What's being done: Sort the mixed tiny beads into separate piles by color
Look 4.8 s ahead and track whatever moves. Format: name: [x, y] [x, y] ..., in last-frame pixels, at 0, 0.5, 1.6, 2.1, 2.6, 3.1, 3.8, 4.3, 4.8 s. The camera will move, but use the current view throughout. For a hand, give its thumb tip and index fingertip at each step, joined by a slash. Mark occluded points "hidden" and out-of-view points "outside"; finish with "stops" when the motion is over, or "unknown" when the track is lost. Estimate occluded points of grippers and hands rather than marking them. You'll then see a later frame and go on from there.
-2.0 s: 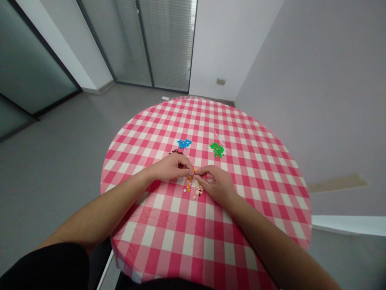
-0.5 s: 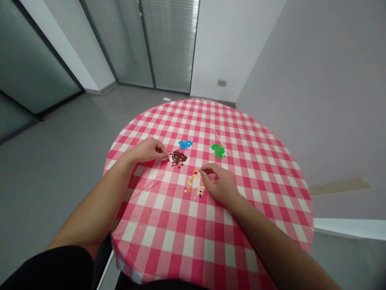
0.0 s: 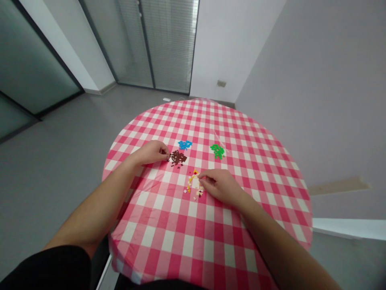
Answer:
tiny brown bead: [201, 192] [199, 194] [200, 171] [201, 170] [184, 159] [167, 158] [167, 160] hidden hidden
tiny brown bead: [199, 194] [199, 194] [199, 194] [199, 194] [199, 194] [199, 194] [199, 194] [195, 194] [198, 179]
left hand: [168, 158]/[169, 159] [168, 157]/[170, 159] [199, 173]/[200, 175] [199, 171]/[201, 170] [182, 159]/[184, 161] [165, 157]/[167, 157] [164, 161]/[165, 160] [167, 159]/[168, 160] [167, 159]/[169, 159]
right hand: [203, 180]/[198, 181] [205, 196]/[200, 200] [201, 173]/[206, 169] [202, 171]/[206, 163] [204, 187]/[200, 190] [201, 191]/[202, 194] [205, 191]/[203, 194] [196, 195]/[196, 198] [201, 180]/[198, 182]

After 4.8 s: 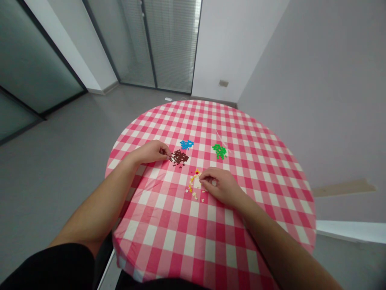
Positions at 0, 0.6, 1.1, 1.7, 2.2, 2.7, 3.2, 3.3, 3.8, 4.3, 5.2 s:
tiny brown bead: [200, 179] [204, 174] [204, 174] [203, 173] [204, 173] [203, 174] [203, 174] [203, 174] [203, 175] [204, 172] [202, 169]
left hand: [169, 158]/[170, 159] [170, 157]/[170, 159] [169, 157]/[169, 159] [167, 155]/[167, 157] [164, 152]/[162, 154] [166, 152]/[169, 153] [165, 151]/[166, 153] [163, 151]/[165, 152] [164, 153]/[166, 154] [173, 155]/[172, 157] [201, 170]/[199, 173]
right hand: [203, 180]/[200, 181] [206, 177]/[205, 177] [205, 176]/[205, 174] [205, 176]/[204, 175] [205, 176]/[204, 175] [205, 176]/[204, 175] [205, 176]/[203, 175] [205, 176]/[203, 175] [205, 177]/[203, 175] [206, 173]/[206, 171] [204, 172]/[205, 168]

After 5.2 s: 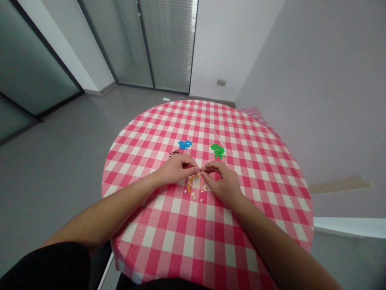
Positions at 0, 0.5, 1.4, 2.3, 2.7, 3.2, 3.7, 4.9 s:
tiny brown bead: [200, 169] [199, 170] [173, 151] hidden hidden hidden hidden hidden
left hand: [199, 170]/[198, 173] [198, 171]/[198, 175] [175, 154]/[174, 155] [164, 158]/[166, 159] [165, 159]/[166, 158] [167, 160]/[167, 159] [166, 160]/[168, 160] [190, 181]/[193, 184]
right hand: [202, 172]/[203, 168] [202, 173]/[203, 170] [204, 172]/[203, 168] [206, 172]/[209, 165] [206, 172]/[210, 165] [206, 172]/[210, 166] [206, 172]/[209, 166] [206, 187]/[202, 188]

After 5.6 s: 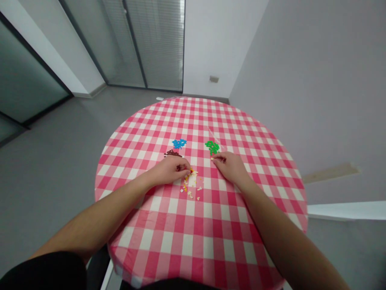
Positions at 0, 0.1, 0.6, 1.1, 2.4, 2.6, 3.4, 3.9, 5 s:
right hand: [215, 160]/[212, 159] [214, 160]/[211, 160] [200, 171]/[196, 170] [204, 164]/[201, 166] [197, 170]/[192, 167] [197, 168]/[193, 167] [207, 166]/[205, 167] [211, 166]/[209, 167] [208, 164]/[205, 164]

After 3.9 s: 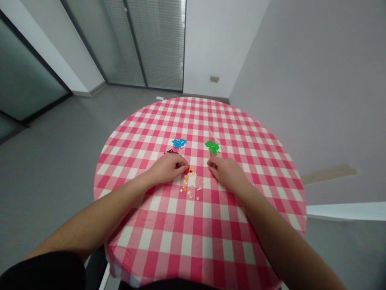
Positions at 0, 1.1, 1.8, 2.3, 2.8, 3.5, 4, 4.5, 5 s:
tiny cream bead: hidden hidden [197, 175] [196, 174] [214, 163] hidden hidden hidden [214, 161]
tiny cream bead: hidden hidden hidden hidden hidden hidden [195, 176] [197, 172] [215, 159]
left hand: [185, 166]/[187, 170] [185, 168]/[188, 171] [189, 176]/[191, 178] [189, 174]/[190, 176] [187, 168]/[186, 172] [187, 168]/[187, 172] [183, 163]/[184, 167] stops
right hand: [211, 166]/[209, 167] [208, 163]/[205, 164] [199, 176]/[197, 177] [199, 174]/[198, 177] [218, 163]/[217, 169] [201, 172]/[199, 174] [197, 178]/[195, 179] [201, 171]/[199, 174] [218, 159]/[214, 161]

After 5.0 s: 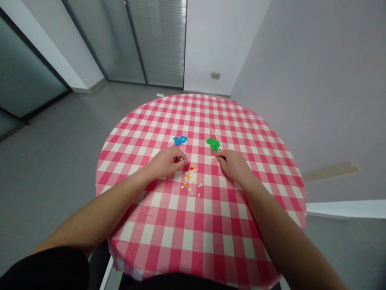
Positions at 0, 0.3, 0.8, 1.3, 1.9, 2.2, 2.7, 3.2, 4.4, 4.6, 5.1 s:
right hand: [219, 157]/[215, 159] [219, 155]/[216, 146] [202, 167]/[198, 168] [194, 171]/[193, 173] [220, 159]/[219, 163] [217, 159]/[216, 163] [200, 174]/[200, 170] [204, 174]/[205, 167] [210, 168]/[209, 174] [207, 169]/[207, 175] [211, 168]/[209, 172]

